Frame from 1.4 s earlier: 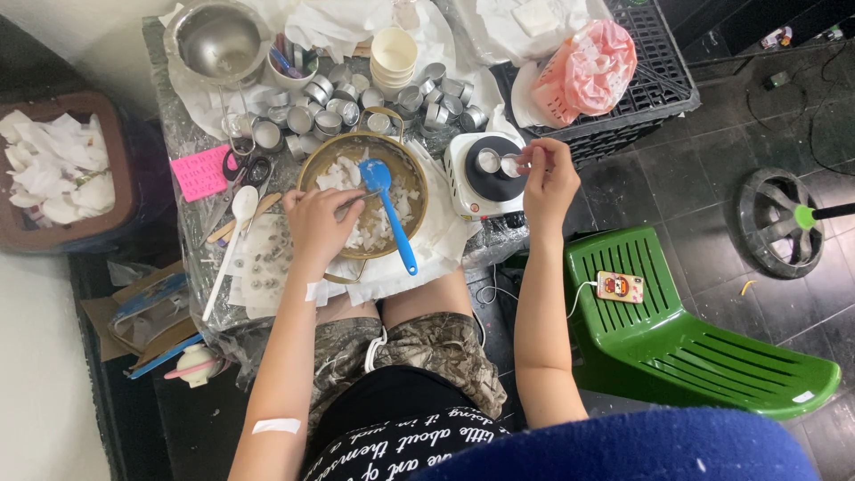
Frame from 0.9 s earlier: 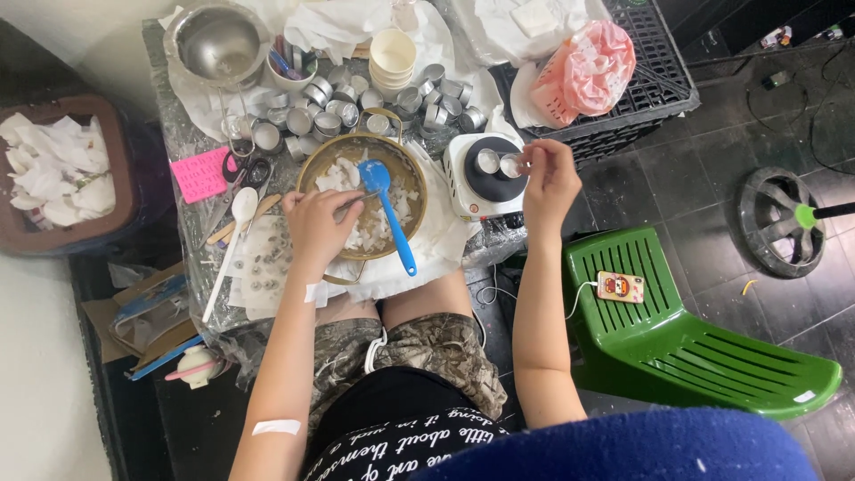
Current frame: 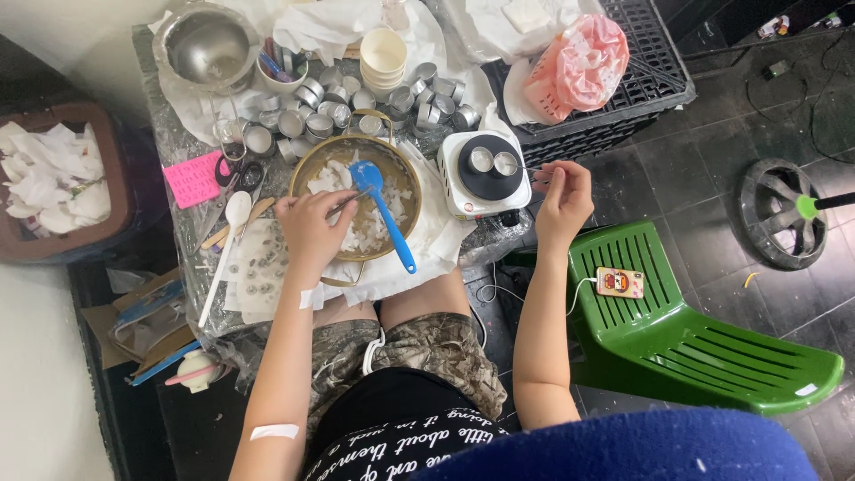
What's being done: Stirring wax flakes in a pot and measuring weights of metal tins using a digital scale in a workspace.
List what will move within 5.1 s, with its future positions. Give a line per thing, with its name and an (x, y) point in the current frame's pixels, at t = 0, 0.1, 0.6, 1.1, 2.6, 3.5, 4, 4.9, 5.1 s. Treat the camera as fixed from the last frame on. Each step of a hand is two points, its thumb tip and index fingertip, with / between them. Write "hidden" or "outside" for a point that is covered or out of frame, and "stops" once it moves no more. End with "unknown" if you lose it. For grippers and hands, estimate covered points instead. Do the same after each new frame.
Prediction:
thin metal pick with red handle: (540, 170) (539, 170) (451, 216) (454, 209) (447, 214) (455, 212) (464, 209) (509, 157) (506, 160)
right hand: (558, 168)/(555, 164) (557, 169)/(555, 164) (470, 215)/(471, 215) (471, 204)/(476, 205) (462, 211)/(460, 207) (463, 211)/(457, 202) (479, 207)/(476, 201) (519, 156)/(515, 150) (513, 157)/(510, 152)

